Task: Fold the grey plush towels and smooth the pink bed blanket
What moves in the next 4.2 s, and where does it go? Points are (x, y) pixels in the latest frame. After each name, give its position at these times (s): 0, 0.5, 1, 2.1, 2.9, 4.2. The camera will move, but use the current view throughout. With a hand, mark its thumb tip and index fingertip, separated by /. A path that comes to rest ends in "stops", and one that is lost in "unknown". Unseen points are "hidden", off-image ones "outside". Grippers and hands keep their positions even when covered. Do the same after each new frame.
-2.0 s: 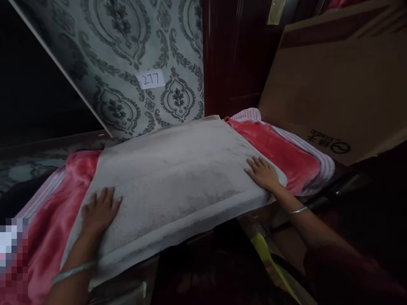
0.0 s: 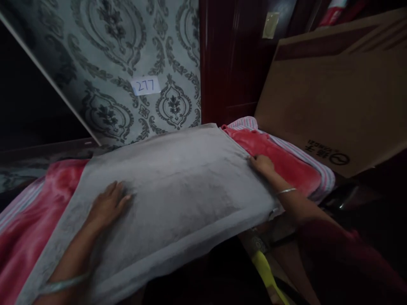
grey plush towel: (175, 195) (173, 184) (173, 178) (165, 195) stops
left hand: (126, 197)/(122, 186) (144, 180)/(139, 173) (143, 181)/(140, 174) (119, 182)/(112, 179) (107, 165)/(99, 163) unknown
right hand: (249, 157)/(252, 161) (241, 149)/(240, 152) (233, 141)/(234, 143) (210, 155)/(208, 149) (211, 138)/(213, 134) (235, 176)/(235, 167)

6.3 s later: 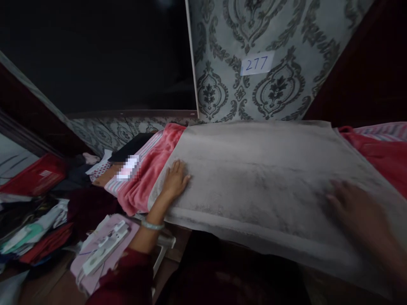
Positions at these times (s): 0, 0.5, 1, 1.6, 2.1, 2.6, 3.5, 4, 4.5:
left hand: (186, 175)/(183, 163) (201, 162)/(199, 153) unknown

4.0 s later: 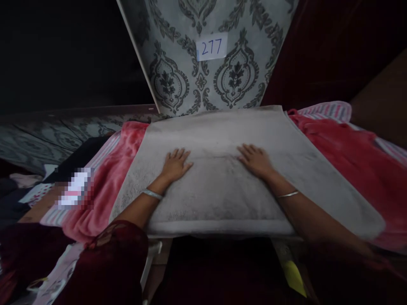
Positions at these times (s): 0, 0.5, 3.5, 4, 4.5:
grey plush towel: (223, 165) (223, 165) (223, 165) (226, 172) (209, 170)
left hand: (191, 163)/(189, 153) (133, 190)/(129, 180) (101, 215)/(102, 214) (129, 165)/(126, 165) (134, 158)/(133, 156)
right hand: (238, 158)/(237, 150) (334, 181)/(334, 175) unknown

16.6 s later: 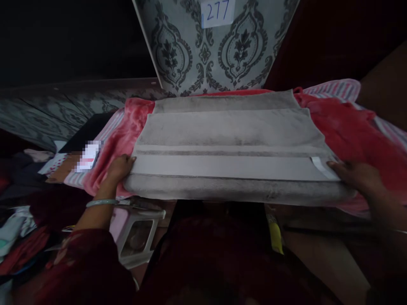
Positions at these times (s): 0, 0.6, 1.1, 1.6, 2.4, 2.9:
grey plush towel: (228, 146) (225, 142) (225, 142) (225, 142) (225, 142) (219, 143)
left hand: (134, 158)/(131, 163) (180, 156)/(182, 144) (183, 155)/(183, 143) (166, 146)/(162, 135) (164, 123)/(164, 118) (159, 116)/(159, 116)

